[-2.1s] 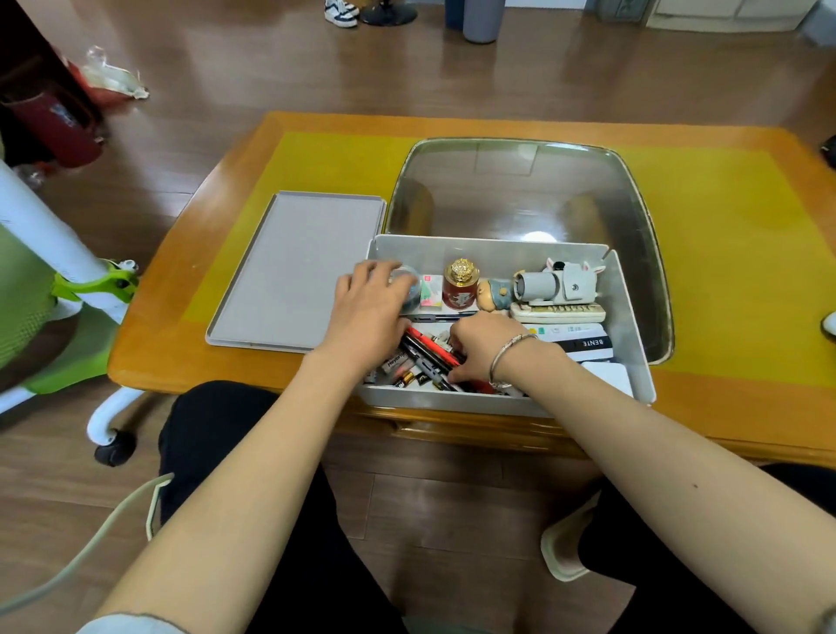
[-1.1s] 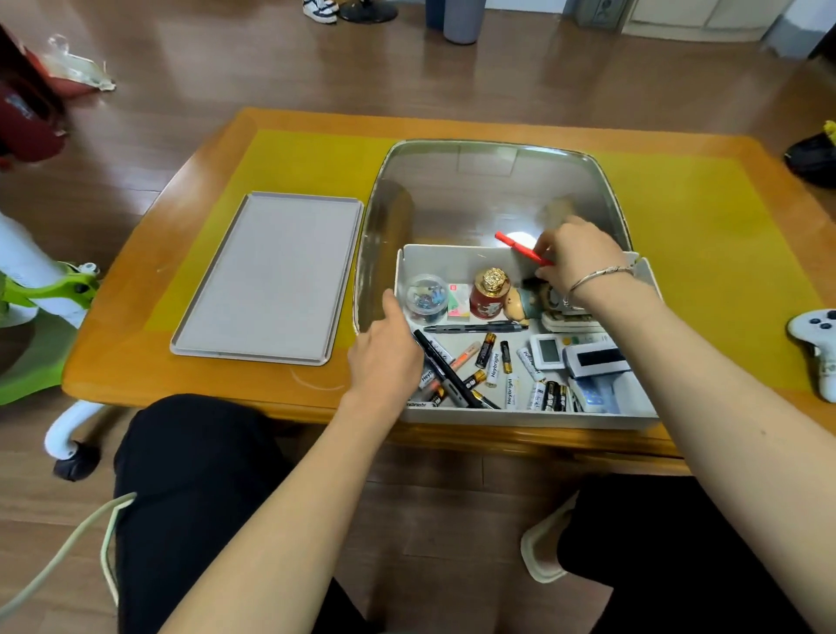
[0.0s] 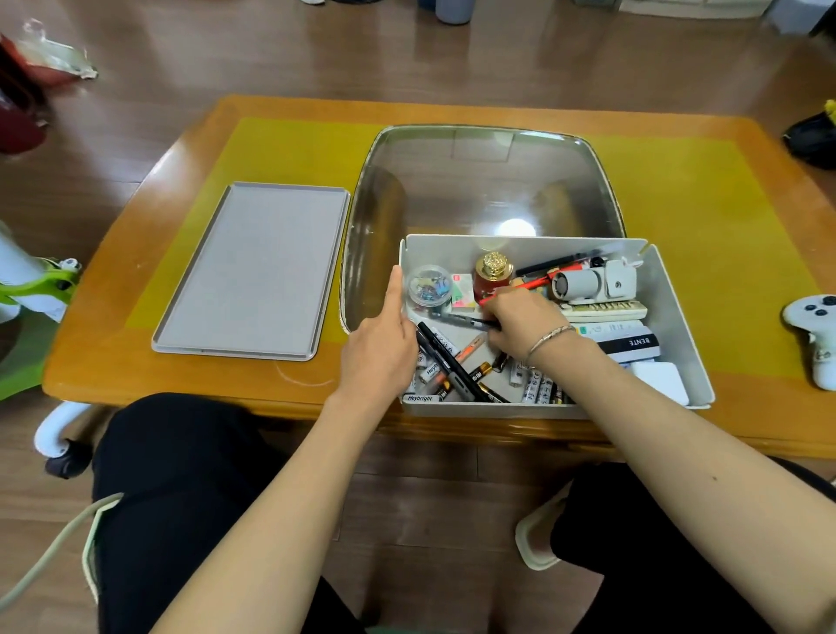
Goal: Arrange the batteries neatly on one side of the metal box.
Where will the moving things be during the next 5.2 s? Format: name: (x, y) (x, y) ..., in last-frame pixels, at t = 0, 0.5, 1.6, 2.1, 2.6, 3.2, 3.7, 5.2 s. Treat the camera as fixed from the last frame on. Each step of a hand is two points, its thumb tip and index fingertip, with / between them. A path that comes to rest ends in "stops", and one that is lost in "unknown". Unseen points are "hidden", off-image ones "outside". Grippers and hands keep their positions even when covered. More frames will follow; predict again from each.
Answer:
bunch of gray and black pens: (464, 320) (451, 353) (582, 257) (552, 266) (580, 261) stops
bunch of black markers: (451, 363) (451, 363) (451, 363) (451, 363) (436, 359) (447, 335) (666, 304) (662, 339)
left hand: (405, 308)/(389, 259) (403, 309)/(388, 260) (403, 309)/(388, 259) (404, 309)/(387, 260) (398, 302)/(386, 262) (398, 302)/(387, 264) (401, 303)/(388, 264) (404, 316)/(398, 273)
right hand: (496, 324)/(493, 320) (465, 350)/(459, 338) (620, 262)/(604, 243) (553, 279)/(547, 267) (453, 377)/(465, 375) (433, 345)/(456, 347) (637, 283)/(667, 310) (415, 381)/(419, 337)

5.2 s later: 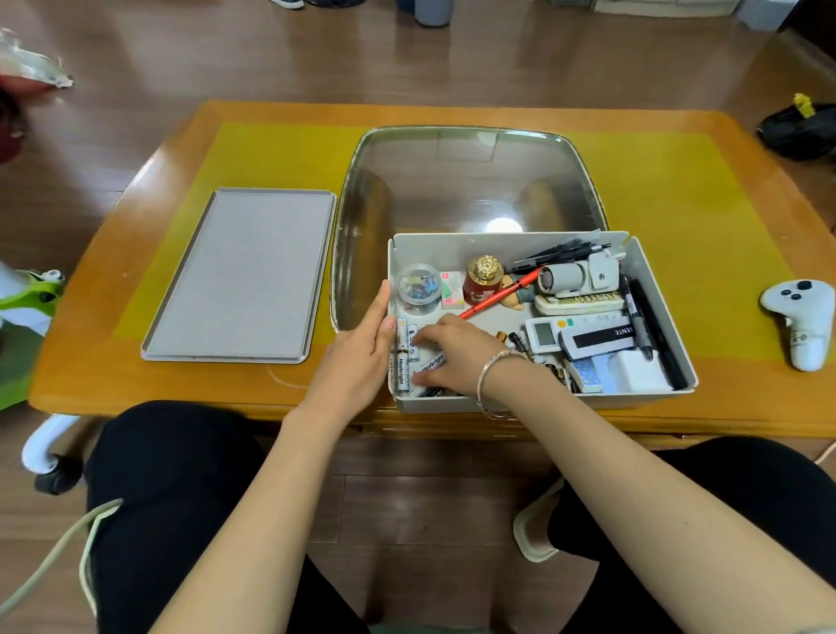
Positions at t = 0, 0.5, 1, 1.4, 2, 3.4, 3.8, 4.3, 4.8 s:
white battery: (393, 346) (393, 346) (393, 346) (393, 346) (398, 355) (404, 381) stops
white battery: (402, 371) (402, 371) (424, 375) hidden hidden (432, 380) (413, 380) stops
white battery: (430, 366) (440, 370) (443, 355) (446, 343) hidden hidden hidden (422, 355) (424, 352)
right hand: (407, 378)/(410, 336) (450, 372)/(442, 353) (418, 391)/(431, 357) (446, 351)/(435, 331) (404, 366)/(399, 340) (417, 361)/(418, 358) (418, 383)/(409, 361) (413, 379)/(404, 360) (412, 367)/(413, 349)

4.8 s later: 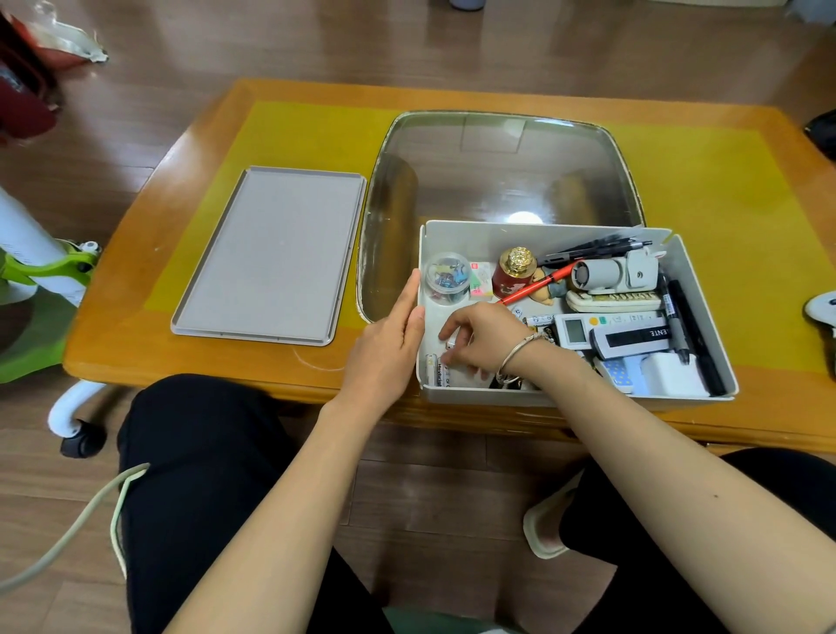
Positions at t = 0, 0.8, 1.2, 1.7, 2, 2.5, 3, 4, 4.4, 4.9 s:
white battery: (451, 342) (454, 373) stops
black and gold battery: hidden hidden hidden (499, 377) (495, 376) (466, 317) (427, 336) stops
black and gold battery: hidden hidden hidden (515, 376) (515, 376) (515, 376) hidden hidden (517, 376) (504, 349)
left hand: (424, 306)/(416, 263) (425, 307)/(416, 265) (425, 307)/(416, 265) (424, 308)/(416, 266) (424, 308)/(415, 266) (423, 307)/(415, 266) (419, 307)/(413, 265) (422, 306)/(414, 264) (420, 308)/(416, 267) (472, 394)/(428, 300)
right hand: (438, 357)/(440, 338) (451, 359)/(459, 352) (452, 375)/(445, 352) (500, 361)/(489, 343) (502, 373)/(492, 376) (471, 326)/(465, 309) (431, 329)/(431, 313) (468, 377)/(460, 354) (504, 366)/(534, 366) (493, 360)/(519, 361)

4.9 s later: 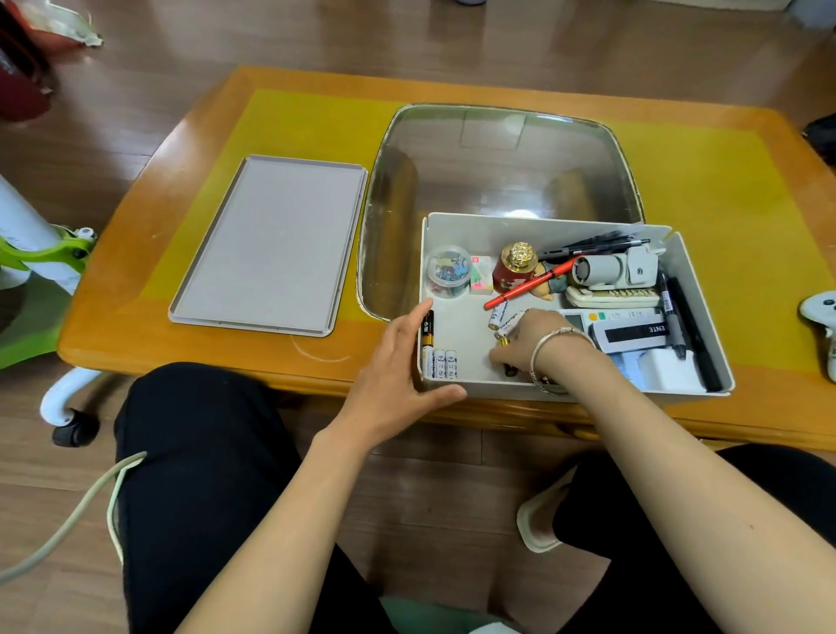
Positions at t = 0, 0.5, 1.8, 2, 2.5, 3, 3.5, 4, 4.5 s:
white battery: (511, 324) (511, 324) (511, 324) (511, 324) (503, 337) (496, 348) (462, 364) stops
black and gold battery: (504, 342) (456, 323) (439, 330) stops
right hand: (493, 354)/(519, 355) (447, 324)/(460, 327) (483, 315)/(468, 301) (531, 320)/(517, 309) (497, 329)/(514, 324) (490, 345)/(492, 333) (466, 376)/(461, 350) (492, 335)/(490, 317) (480, 312)/(502, 318)

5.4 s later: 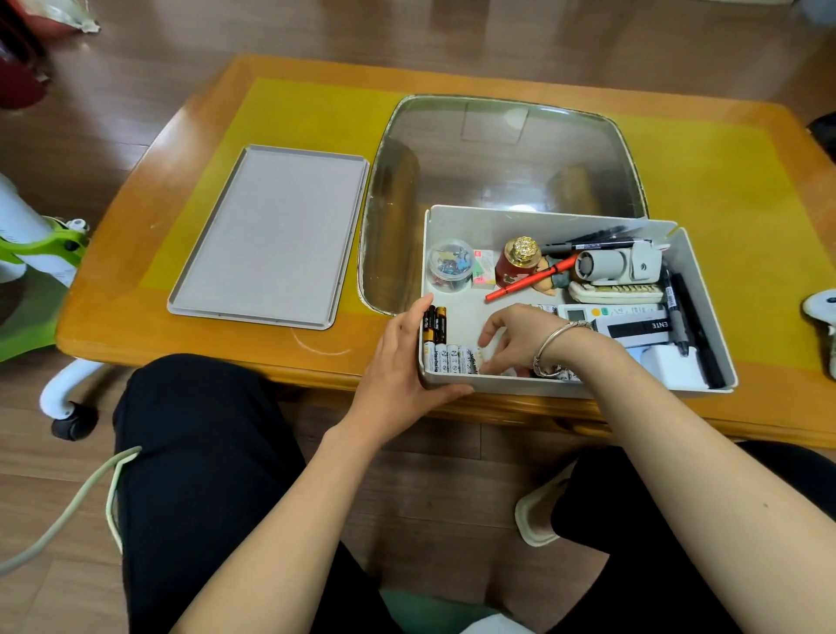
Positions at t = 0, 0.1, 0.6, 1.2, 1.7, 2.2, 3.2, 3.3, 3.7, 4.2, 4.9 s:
black and gold battery: hidden hidden hidden (502, 356) (475, 321) (451, 325) stops
black and gold battery: hidden hidden hidden hidden hidden hidden (537, 366) (537, 366) (527, 368) (502, 328) (463, 327)
right hand: (480, 373)/(481, 348) (480, 374)/(476, 348) (516, 373)/(505, 365) (501, 372)/(515, 359) (464, 318)/(468, 306) (460, 323)/(450, 306) (534, 337)/(541, 336) (534, 353)/(545, 354) (519, 372)/(544, 364) (493, 320)/(491, 309) (480, 323)/(463, 308)

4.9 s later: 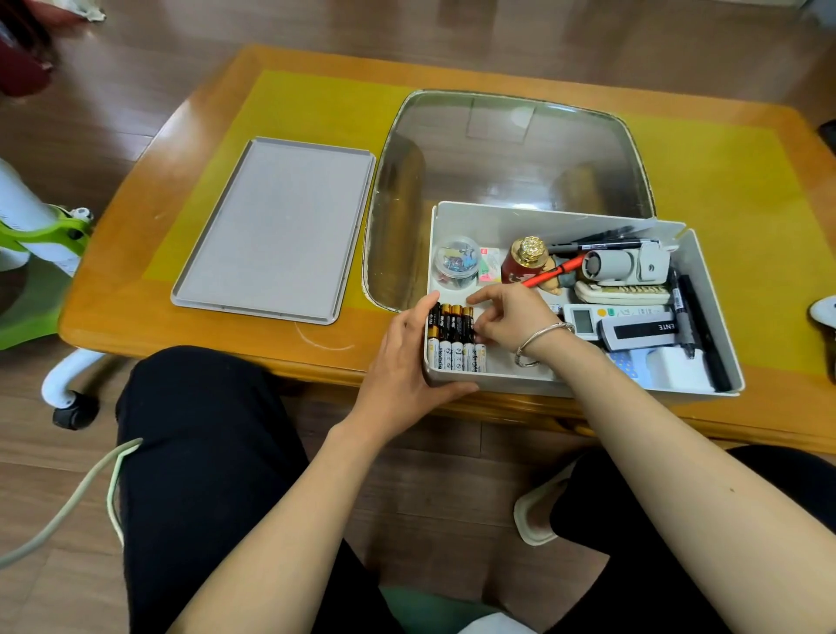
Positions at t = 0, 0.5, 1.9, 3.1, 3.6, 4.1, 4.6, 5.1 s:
white battery: (547, 309) (547, 309) (547, 309) (547, 309) (547, 312) (545, 335) (542, 358) (525, 353)
black and gold battery: hidden hidden (518, 335) (484, 333) stops
left hand: (477, 384)/(433, 288) (478, 385)/(435, 287) (477, 383)/(434, 287) (447, 304)/(428, 216) (444, 303)/(422, 226) (452, 309)/(421, 231) stops
right hand: (485, 321)/(468, 306) (481, 354)/(482, 332) (521, 342)/(527, 326) (560, 316)/(550, 310) (549, 335)/(536, 328) (521, 358)/(530, 364) (595, 364)/(564, 355) (533, 340)/(548, 334)

